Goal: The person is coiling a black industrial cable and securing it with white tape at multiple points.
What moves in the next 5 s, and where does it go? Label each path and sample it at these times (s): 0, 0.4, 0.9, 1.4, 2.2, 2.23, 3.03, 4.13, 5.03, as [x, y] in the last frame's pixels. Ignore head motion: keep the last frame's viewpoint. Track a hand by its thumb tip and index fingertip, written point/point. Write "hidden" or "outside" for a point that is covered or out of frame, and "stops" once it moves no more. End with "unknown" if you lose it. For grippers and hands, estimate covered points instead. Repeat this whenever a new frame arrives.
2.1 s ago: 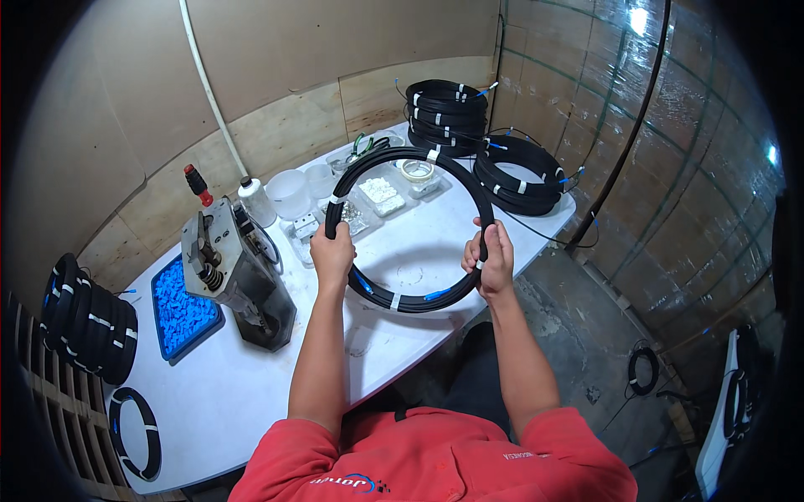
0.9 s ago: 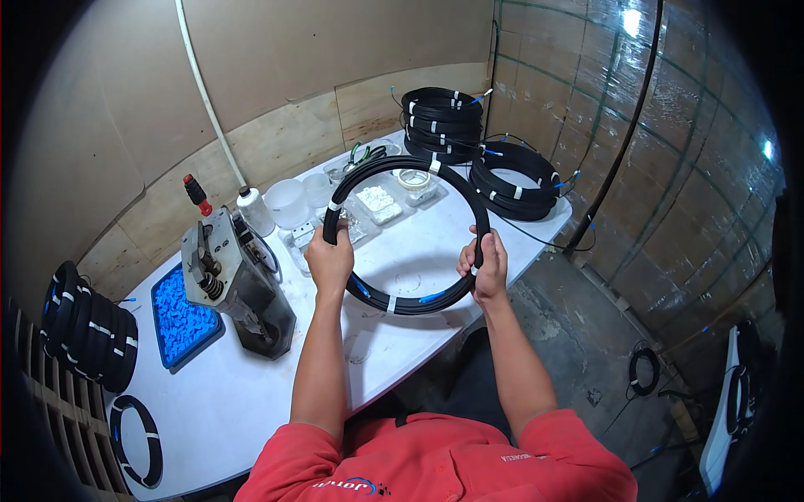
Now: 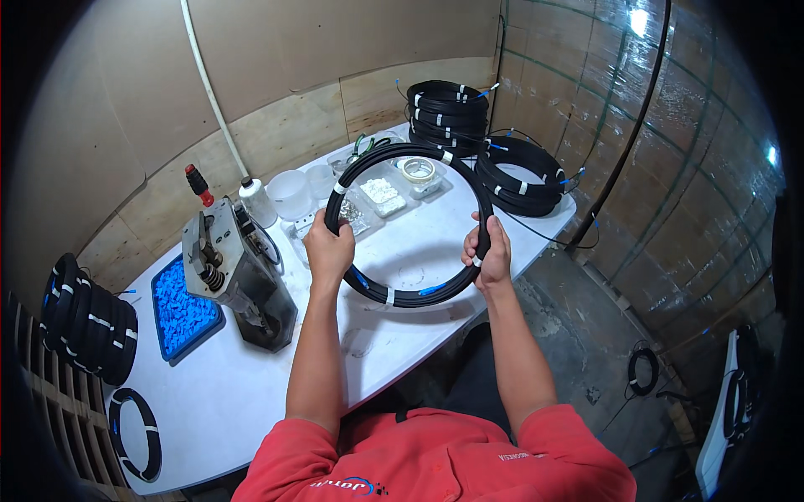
black cable coil with white tape: [408, 226] [409, 225] [408, 227] [411, 226] [410, 229] [411, 228] [417, 217] [419, 193] [410, 226]
left hand: [342, 224]/[336, 215] [343, 222]/[339, 215] [342, 223]/[337, 217] [342, 225]/[339, 217] [353, 231]/[344, 224] [355, 232]/[346, 224] [352, 217]/[353, 215] [377, 239]/[364, 231] [351, 224]/[349, 219]
right hand: [493, 216]/[474, 217] [493, 216]/[473, 218] [493, 216]/[473, 218] [494, 214]/[475, 217] [495, 210]/[476, 214] [496, 210]/[477, 214] [497, 221]/[483, 218] [459, 242]/[466, 238] [471, 219]/[471, 210]

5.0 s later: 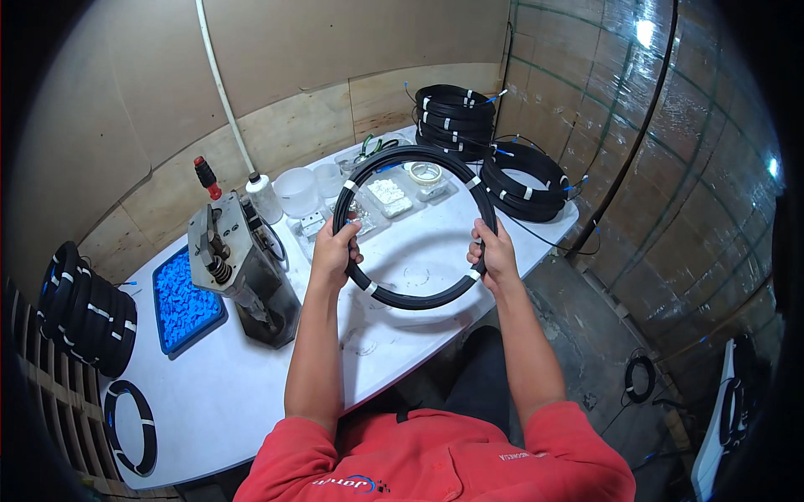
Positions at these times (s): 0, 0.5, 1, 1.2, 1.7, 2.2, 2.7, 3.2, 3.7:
black cable coil with white tape: [415, 227] [409, 233] [424, 240] [418, 214] [423, 216] [414, 222] [419, 227] [430, 235] [426, 242]
left hand: [356, 223]/[354, 218] [348, 226]/[349, 225] [331, 203]/[348, 202] [317, 201]/[353, 227] [355, 211]/[358, 224] [354, 221]/[351, 231] [361, 231]/[358, 238] [362, 217]/[362, 222] [369, 232]/[364, 218]
right hand: [474, 221]/[475, 213] [473, 225]/[474, 209] [515, 219]/[492, 203] [487, 234]/[481, 220] [500, 199]/[483, 215] [502, 212]/[471, 215] [485, 221]/[478, 211] [496, 212]/[483, 194] [493, 189]/[475, 185]

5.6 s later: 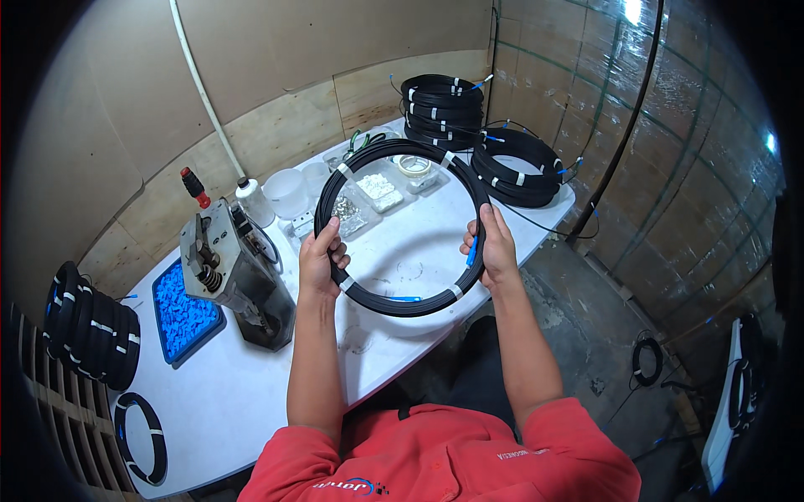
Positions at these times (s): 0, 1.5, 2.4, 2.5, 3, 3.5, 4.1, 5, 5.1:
black cable coil with white tape: [402, 227] [412, 268] [401, 228] [404, 236] [407, 203] [395, 227] [401, 206] [399, 216] [402, 207]
left hand: [335, 218]/[331, 230] [350, 201]/[356, 229] [295, 215]/[319, 206] [294, 212]/[319, 199] [331, 221]/[330, 231] [327, 220]/[327, 229] [297, 215]/[327, 224] [326, 209]/[323, 211] [308, 206]/[319, 193]
right hand: [485, 204]/[475, 210] [470, 208]/[456, 199] [497, 198]/[485, 189] [500, 196]/[481, 190] [473, 208]/[477, 216] [481, 211]/[470, 199] [477, 226]/[467, 211] [462, 220]/[463, 219] [461, 223]/[463, 219]

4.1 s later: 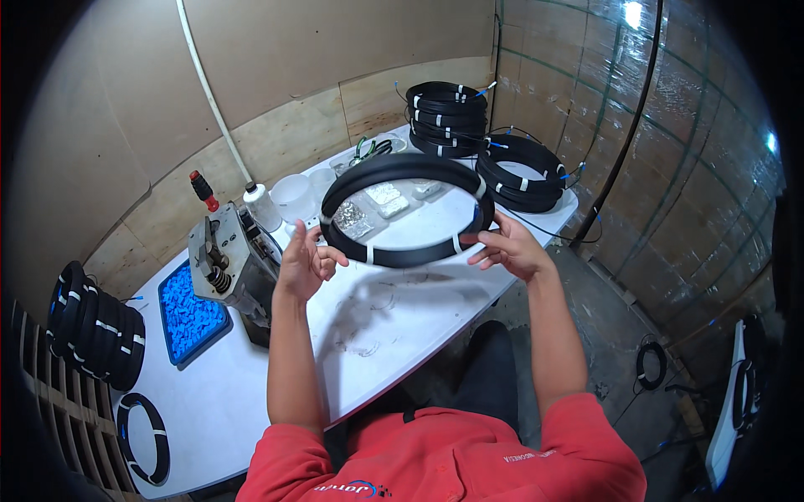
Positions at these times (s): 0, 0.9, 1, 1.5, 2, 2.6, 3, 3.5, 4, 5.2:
black cable coil with white tape: [407, 211] [405, 221] [408, 212] [405, 207] [410, 231] [412, 207] [408, 227] [404, 238] [414, 203] [399, 236]
left hand: [305, 219]/[334, 228] [333, 213]/[331, 215] [316, 210]/[326, 198] [350, 239]/[338, 211] [322, 219]/[328, 208] [325, 225]/[342, 260] [325, 217]/[338, 227] [296, 216]/[325, 201] [349, 227]/[349, 241] [326, 227]/[332, 231]
right hand: [482, 230]/[472, 215] [467, 225]/[467, 224] [466, 228]/[468, 224] [499, 219]/[470, 205] [489, 217]/[491, 196] [478, 208]/[484, 213] [493, 203]/[485, 193] [492, 206]/[473, 200] [484, 196]/[488, 205] [476, 223]/[470, 209]

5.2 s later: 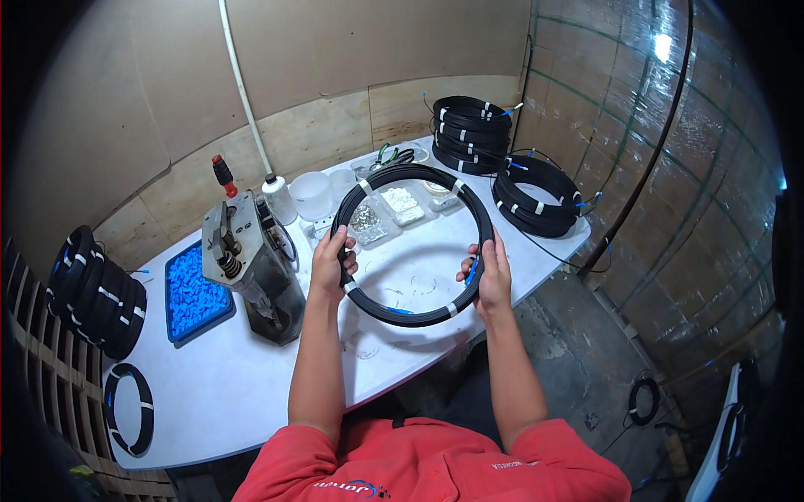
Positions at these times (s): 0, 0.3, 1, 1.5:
black cable coil with white tape: [412, 245] [406, 247] [222, 350] [182, 435]
left hand: [342, 227]/[347, 232] [341, 236]/[339, 245] [153, 385]/[145, 366] [159, 485]/[146, 472]
right hand: [488, 241]/[484, 226] [487, 236]/[480, 221] [300, 275]/[281, 257] [202, 361]/[191, 354]

